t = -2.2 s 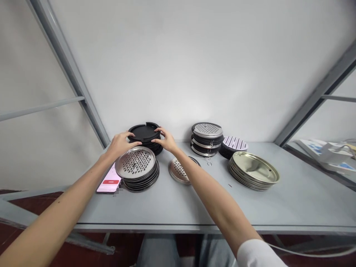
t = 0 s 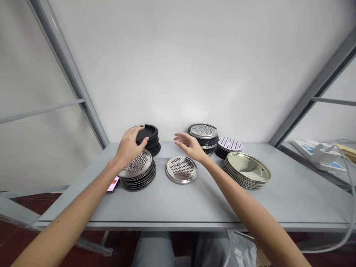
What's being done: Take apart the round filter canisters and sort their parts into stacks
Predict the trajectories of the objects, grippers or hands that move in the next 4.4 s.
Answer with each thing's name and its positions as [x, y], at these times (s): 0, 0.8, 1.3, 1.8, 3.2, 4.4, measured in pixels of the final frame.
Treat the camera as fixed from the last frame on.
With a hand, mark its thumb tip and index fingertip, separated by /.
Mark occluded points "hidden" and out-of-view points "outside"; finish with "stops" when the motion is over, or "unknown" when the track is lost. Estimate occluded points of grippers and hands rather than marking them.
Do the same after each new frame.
shiny perforated metal lid: [181, 168] [185, 166] [186, 168] [186, 169] [187, 159] [190, 154]
left hand: [148, 139]/[145, 129] [189, 181]/[181, 154] [188, 184]/[184, 156] [187, 188]/[185, 160] [185, 163]/[177, 147] [186, 184]/[176, 147]
right hand: [176, 143]/[174, 135] [191, 171]/[187, 158] [191, 179]/[187, 158] [192, 180]/[188, 159] [196, 164]/[196, 161] [200, 158]/[196, 154]

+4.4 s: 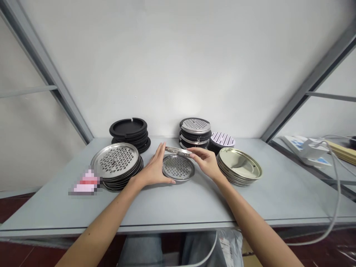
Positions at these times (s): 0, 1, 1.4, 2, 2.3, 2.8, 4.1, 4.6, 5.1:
shiny perforated metal lid: [179, 151] [184, 152] [180, 157] [178, 165] [179, 166] [178, 165] [161, 149] [144, 153] [126, 156]
left hand: [175, 183]/[165, 142] [179, 183]/[172, 143] [179, 181]/[172, 144] [180, 188]/[174, 148] [179, 188]/[174, 150] [178, 188]/[173, 150] [172, 173]/[156, 136] unknown
right hand: [190, 155]/[187, 150] [202, 144]/[196, 144] [194, 146]/[189, 145] [186, 186]/[181, 149] [186, 190]/[178, 153] [184, 187]/[177, 154] [194, 153]/[188, 150] [184, 166]/[182, 161] [184, 166]/[182, 161]

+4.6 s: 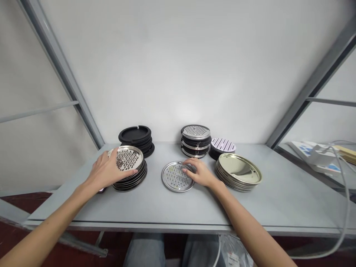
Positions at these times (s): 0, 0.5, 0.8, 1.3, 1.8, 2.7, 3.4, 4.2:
shiny perforated metal lid: [147, 157] [132, 160] [122, 162] stops
flat perforated metal disc: [178, 177] [178, 177] [179, 177] [176, 172] [174, 168] hidden [179, 175] [179, 176]
round silver base tray: [178, 178] [178, 178] [179, 178] [175, 173] [172, 169] hidden [178, 176] [178, 177]
right hand: [183, 170]/[182, 165] [184, 170]/[183, 166] [186, 168]/[183, 165] [199, 160]/[194, 158] [192, 167]/[188, 165] [194, 163]/[193, 165] [190, 162]/[188, 161] [191, 163]/[188, 163]

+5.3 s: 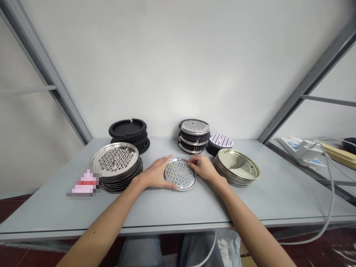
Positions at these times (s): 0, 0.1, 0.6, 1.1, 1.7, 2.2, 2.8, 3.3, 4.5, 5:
flat perforated metal disc: [180, 174] [180, 174] [180, 173] [180, 173] [180, 173] [178, 170] [178, 170] [182, 164] [178, 161] [177, 165]
right hand: [190, 163]/[188, 165] [190, 163]/[188, 165] [190, 163]/[189, 164] [190, 162]/[189, 163] [191, 160]/[190, 161] [191, 159]/[190, 159] [188, 160]/[187, 161] [191, 156]/[191, 158] [189, 153]/[187, 149] [180, 186]/[180, 149]

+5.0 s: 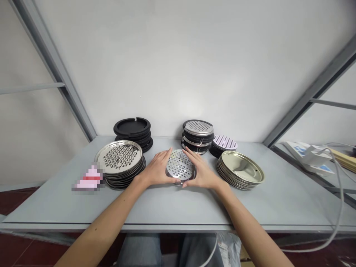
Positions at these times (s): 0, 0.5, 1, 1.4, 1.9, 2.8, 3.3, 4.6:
flat perforated metal disc: [180, 165] [180, 167] [199, 162] [237, 141] [224, 138] stops
round silver base tray: [180, 170] [180, 170] [180, 170] [180, 170] [180, 170] [180, 170] [180, 171] [246, 159]
left hand: [180, 183]/[174, 148] [180, 186]/[178, 150] [176, 164]/[172, 145] [177, 166]/[176, 152] [176, 165]/[175, 153] [180, 184]/[177, 157] [176, 191]/[175, 158] [177, 166]/[179, 156]
right hand: [183, 186]/[183, 149] [183, 188]/[183, 151] [199, 184]/[202, 147] [229, 146]/[245, 131] [218, 143]/[228, 133] [196, 152]/[192, 149] [186, 162]/[182, 160] [241, 171]/[237, 165]

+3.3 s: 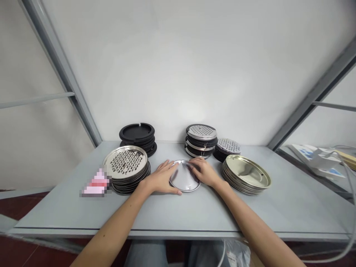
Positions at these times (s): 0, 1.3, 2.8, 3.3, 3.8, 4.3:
round silver base tray: [185, 176] [252, 163] [249, 170] stops
left hand: [181, 196]/[179, 163] [182, 171]/[184, 161] [182, 178]/[182, 169] [180, 179]/[179, 168] stops
right hand: [191, 166]/[187, 164] [246, 175]/[243, 169] [186, 169]/[183, 164] [187, 172]/[184, 165] [194, 159]/[191, 148] [194, 141]/[199, 130]

